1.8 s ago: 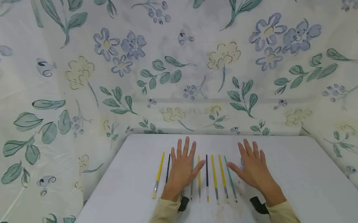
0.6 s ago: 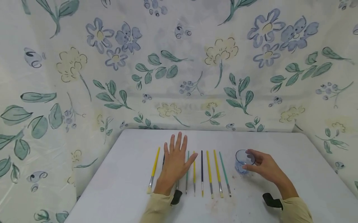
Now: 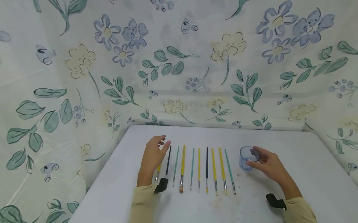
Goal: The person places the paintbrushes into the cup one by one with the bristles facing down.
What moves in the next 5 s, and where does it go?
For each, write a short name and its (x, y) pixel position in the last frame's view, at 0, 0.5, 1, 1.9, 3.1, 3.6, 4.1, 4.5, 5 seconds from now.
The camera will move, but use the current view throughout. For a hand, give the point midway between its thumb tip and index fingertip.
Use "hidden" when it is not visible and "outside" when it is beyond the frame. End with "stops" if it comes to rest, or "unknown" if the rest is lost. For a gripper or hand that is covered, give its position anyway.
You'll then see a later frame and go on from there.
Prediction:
yellow paintbrush with pale bristles: (158, 168) (158, 168) (159, 166) (158, 163) (172, 145) (185, 138) (209, 138) (217, 135) (226, 135)
left hand: (160, 139) (149, 151) (151, 158) (150, 157) (163, 141) (175, 135) (198, 136) (206, 133) (215, 132)

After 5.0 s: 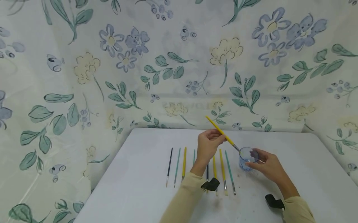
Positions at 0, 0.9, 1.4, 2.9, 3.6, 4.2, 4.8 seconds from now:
yellow paintbrush with pale bristles: (225, 136) (238, 141) (238, 143) stops
left hand: (214, 133) (228, 139) (228, 140) (172, 140) (160, 155) (161, 160) (160, 159)

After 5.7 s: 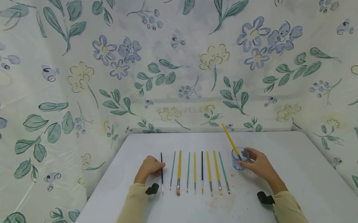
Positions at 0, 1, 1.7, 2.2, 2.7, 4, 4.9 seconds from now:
thin dark blue paintbrush: (162, 173) (172, 157) (185, 147) (198, 143) (211, 139) (228, 144) (231, 147)
left hand: (154, 166) (161, 150) (174, 142) (185, 138) (197, 134) (217, 140) (195, 141)

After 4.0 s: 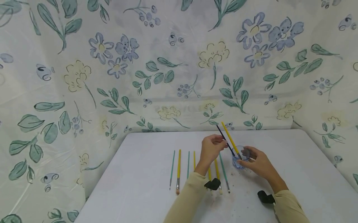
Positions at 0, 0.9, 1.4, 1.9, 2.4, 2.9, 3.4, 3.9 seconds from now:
left hand: (216, 139) (194, 141) (170, 143) (164, 145) (161, 148) (159, 150) (161, 159) (163, 163)

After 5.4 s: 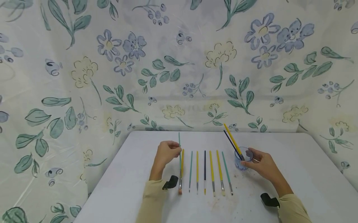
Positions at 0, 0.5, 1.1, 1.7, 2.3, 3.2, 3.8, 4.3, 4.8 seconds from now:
thin green paintbrush: (180, 155) (190, 150) (207, 141) (220, 139) (229, 141) (234, 146) stops
left hand: (171, 146) (178, 141) (194, 135) (207, 133) (215, 135) (220, 140) (200, 138) (180, 143) (176, 149)

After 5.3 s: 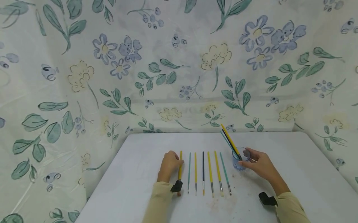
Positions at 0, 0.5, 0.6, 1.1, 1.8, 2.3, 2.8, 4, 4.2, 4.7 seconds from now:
yellow paintbrush with brown bristles: (180, 173) (181, 171) (181, 170) (183, 166) (190, 158) (198, 158) (213, 155) (227, 142) (228, 142) (231, 145)
left hand: (172, 160) (172, 163) (172, 163) (174, 159) (178, 150) (186, 145) (196, 142) (208, 134) (209, 136) (213, 138)

